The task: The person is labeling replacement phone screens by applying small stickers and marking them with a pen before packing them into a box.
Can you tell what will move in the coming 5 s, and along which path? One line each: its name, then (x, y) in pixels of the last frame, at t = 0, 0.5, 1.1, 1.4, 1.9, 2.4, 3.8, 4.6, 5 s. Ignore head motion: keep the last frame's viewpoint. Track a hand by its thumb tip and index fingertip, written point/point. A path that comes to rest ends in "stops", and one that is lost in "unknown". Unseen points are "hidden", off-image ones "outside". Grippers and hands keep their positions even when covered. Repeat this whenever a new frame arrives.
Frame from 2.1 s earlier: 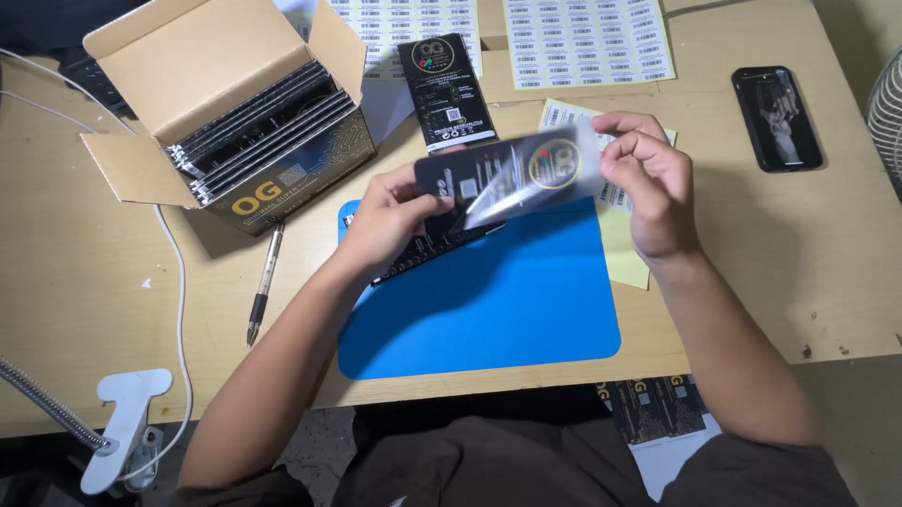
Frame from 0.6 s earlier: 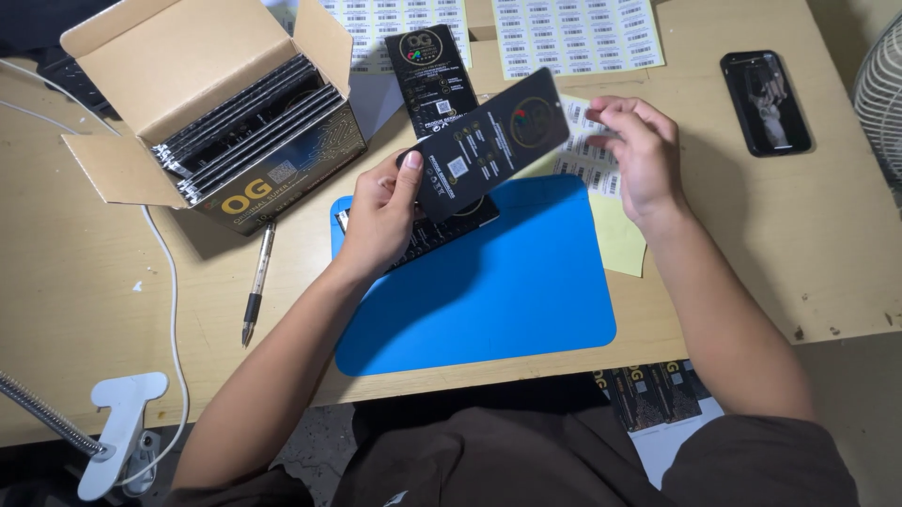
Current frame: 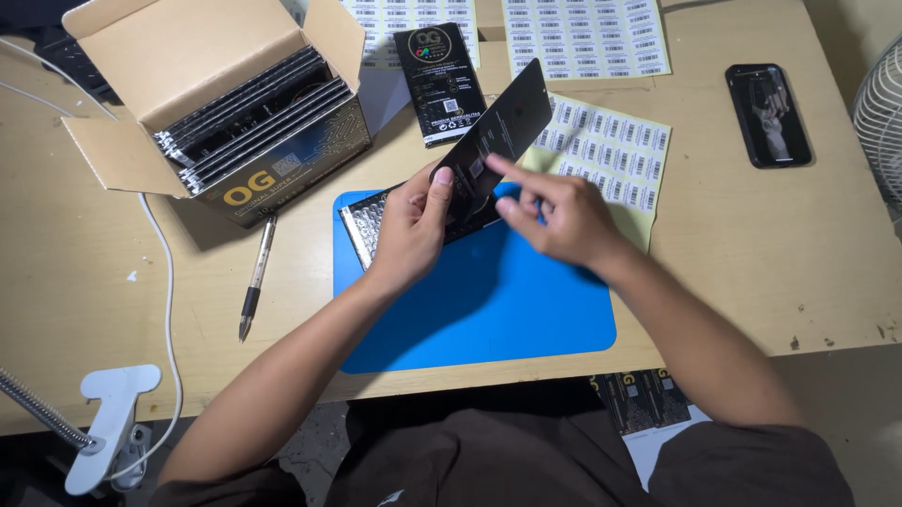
phone screen with orange flex cable: (490, 146) (495, 147) (539, 225) (505, 156) (496, 156) (498, 158) (530, 189) (530, 204) (498, 191)
ballpoint pen with black grip: (258, 277) (258, 277) (258, 277) (258, 277) (258, 277) (258, 277) (258, 277) (258, 277) (307, 273)
small white barcode sticker: hidden hidden hidden hidden hidden hidden (539, 158) (545, 172) (496, 144)
left hand: (444, 175)/(468, 170) (418, 159)/(449, 174) (493, 251)/(520, 238) (468, 199)/(481, 170) (472, 190)/(488, 170) (475, 194)/(490, 177) (501, 242)/(508, 213) (502, 253)/(513, 212) (382, 184)/(343, 219)
right hand: (507, 205)/(493, 164) (583, 158)/(571, 111) (595, 145)/(583, 169) (569, 166)/(566, 149) (563, 169)/(567, 164) (577, 177)/(574, 174) (541, 156)/(587, 143) (552, 176)/(569, 142) (532, 184)/(524, 153)

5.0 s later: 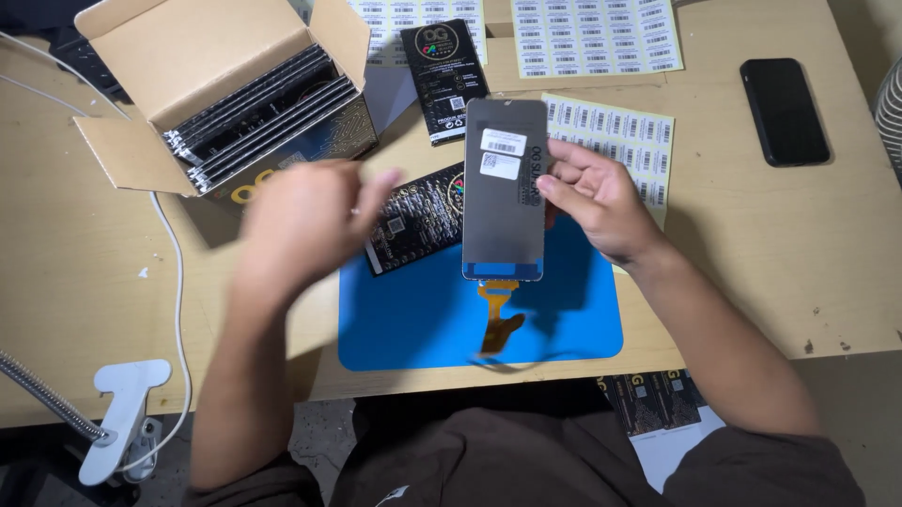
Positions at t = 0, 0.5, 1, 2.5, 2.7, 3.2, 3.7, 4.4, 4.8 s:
phone screen with orange flex cable: (505, 190) (478, 226) (479, 214) (509, 251) stops
ballpoint pen with black grip: (309, 272) (372, 268) (444, 263) (543, 193) stops
small white barcode sticker: (503, 142) (459, 190) (457, 214) stops
left hand: (387, 182)/(348, 217) (281, 229)/(276, 228) (440, 261)/(442, 256) (499, 267)/(481, 190) stops
right hand: (540, 183)/(532, 151) (507, 201)/(504, 193) (478, 311)/(446, 244) (495, 194)/(511, 207) stops

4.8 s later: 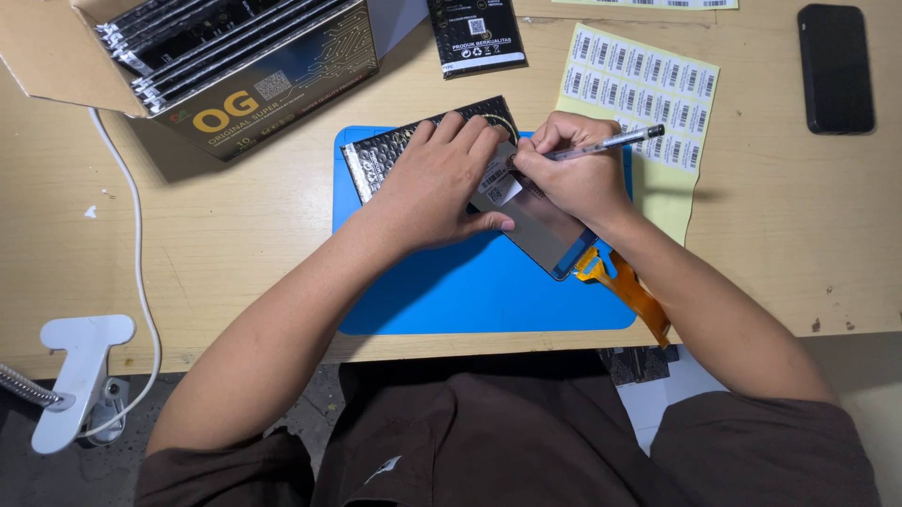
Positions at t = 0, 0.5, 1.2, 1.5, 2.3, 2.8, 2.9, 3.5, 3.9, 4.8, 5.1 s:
phone screen with orange flex cable: (528, 211) (528, 209) (556, 191) (611, 104) (570, 119) (552, 128) (555, 125) (610, 96) (647, 66) (554, 81) hidden
black bubble pouch with OG logo: (413, 152) (413, 152) (413, 152) (413, 152) (413, 152) (413, 152) (413, 152) (413, 152) (459, 150) (482, 123) (492, 113)
ballpoint pen with black grip: (595, 146) (603, 149) (628, 183) (641, 201) stops
small white barcode sticker: (493, 173) (493, 173) (545, 151) (667, 43) (655, 73) (622, 81) (625, 79) (690, 66) (760, 36) hidden hidden
left hand: (515, 227)/(502, 139) (517, 234)/(506, 131) (532, 214)/(522, 102) (525, 218)/(547, 121) (542, 189)/(539, 161) (525, 159)/(520, 155) (525, 158)/(515, 159) (548, 180)/(546, 155) (513, 206)/(475, 90) (524, 170)/(494, 42) (468, 122)/(476, 68)
right hand: (522, 142)/(537, 158) (526, 143)/(541, 159) (547, 172)/(549, 66) (642, 90)/outside (591, 113)/(653, 25) (606, 109)/(626, 44) (605, 104)/(626, 42) (620, 85)/(699, 31) (682, 50)/(776, 12) (550, 144)/(572, 72) (580, 129)/(579, 75)

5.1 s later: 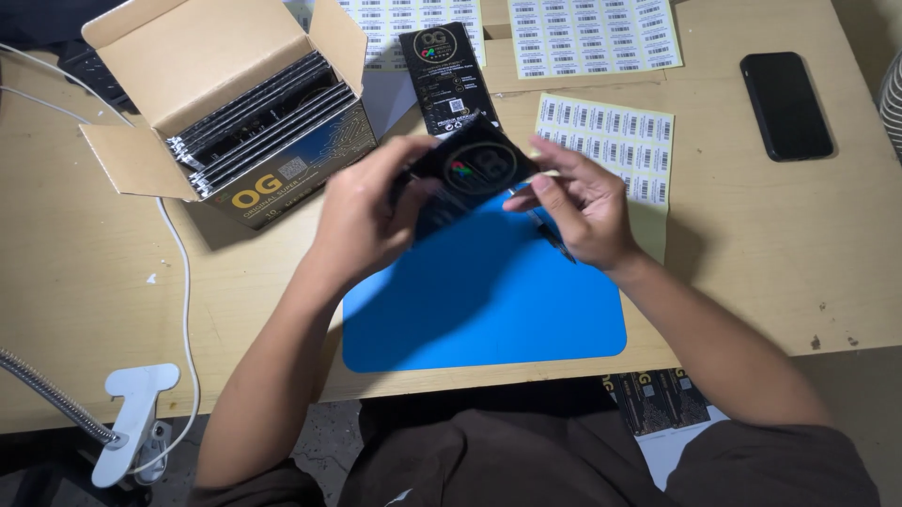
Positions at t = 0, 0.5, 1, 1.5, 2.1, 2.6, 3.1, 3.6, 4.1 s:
phone screen with orange flex cable: hidden hidden hidden hidden hidden hidden (604, 135) (565, 191) (550, 123)
black bubble pouch with OG logo: (458, 176) (297, 105) hidden hidden hidden hidden hidden hidden hidden
black bubble pouch with OG logo: (448, 77) (448, 77) (448, 77) (461, 75) (523, 175) (479, 200) (473, 189) (489, 214) (489, 214)
left hand: (440, 184)/(441, 144) (279, 121)/(287, 100) (442, 149)/(407, 107) (448, 101)/(420, 98) (466, 182)/(455, 152) (480, 240)/(487, 146) (495, 259)/(462, 167) (508, 237)/(524, 228) (510, 237)/(513, 195)
right hand: (537, 181)/(530, 140) (572, 152)/(556, 146) (557, 164)/(542, 154) (561, 167)/(547, 160) (602, 137)/(593, 115) (536, 178)/(517, 176) (700, 92)/(662, 77) (653, 146)/(620, 163) (546, 201)/(544, 205)

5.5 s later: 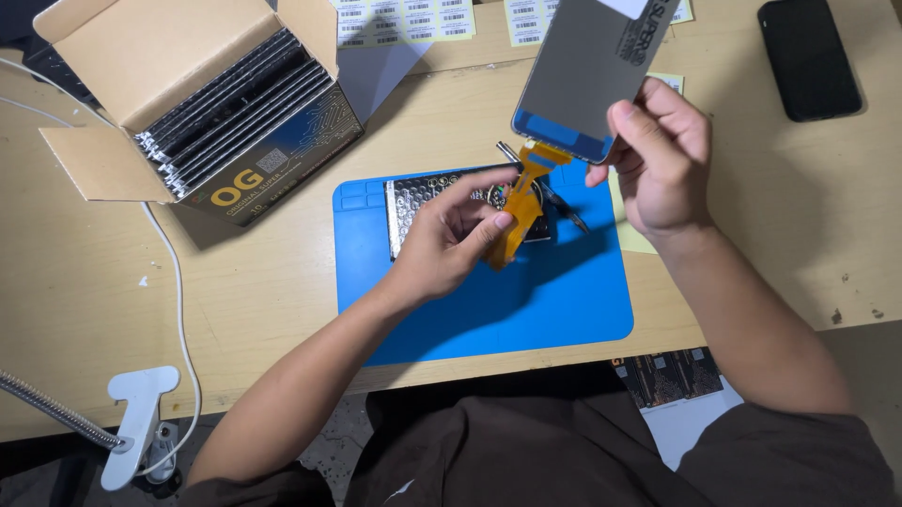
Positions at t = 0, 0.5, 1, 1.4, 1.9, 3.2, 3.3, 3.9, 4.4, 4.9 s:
phone screen with orange flex cable: (595, 59) (621, 52) (616, 66) (618, 66) (585, 79) (558, 93) (559, 94) (557, 91) (547, 94) (483, 150)
left hand: (508, 218)/(518, 175) (528, 270)/(540, 244) (531, 308)/(542, 285) (531, 305)/(540, 286) (526, 241)/(494, 215) (517, 242)/(525, 215) (518, 241)/(522, 220) (518, 236)/(520, 229) (438, 199)/(519, 242) (479, 200)/(499, 180)
right hand: (618, 106)/(609, 128) (652, 85)/(645, 116) (650, 88)/(645, 118) (652, 85)/(649, 116) (605, 116)/(594, 133) (576, 142)/(560, 132) (576, 142)/(563, 140) (576, 137)/(568, 146) (568, 135)/(554, 136) (521, 169)/(503, 190)

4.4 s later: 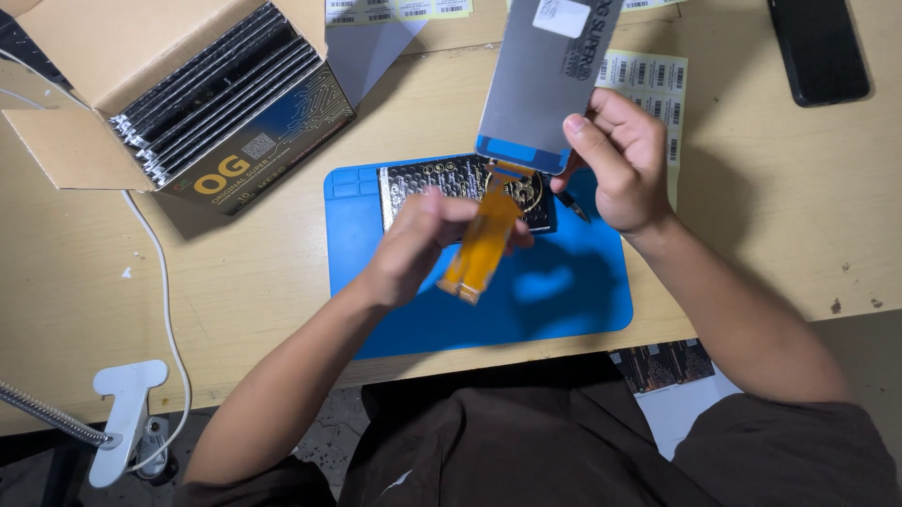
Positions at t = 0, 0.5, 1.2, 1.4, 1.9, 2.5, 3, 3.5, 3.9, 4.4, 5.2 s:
phone screen with orange flex cable: (550, 77) (481, 137) (477, 151) (473, 156) (498, 132) (472, 97) (485, 107) (453, 47) (460, 52) (470, 78) (488, 151)
left hand: (436, 189)/(519, 233) (478, 189)/(498, 168) (480, 198)/(508, 196) (482, 195)/(504, 195) (468, 183)/(504, 171) (414, 134)/(397, 104) (441, 154)/(424, 117) (409, 131)/(383, 79) (408, 143)/(385, 76) (410, 147)/(389, 86) (436, 175)/(442, 153)
right hand: (570, 121)/(556, 122) (521, 157)/(502, 179) (514, 175)/(498, 192) (515, 179)/(495, 198) (519, 174)/(493, 166) (587, 85)/(580, 88) (512, 185)/(512, 188) (596, 119)/(604, 119) (602, 132)/(610, 134) (558, 201)/(574, 201) (601, 103)/(600, 119)

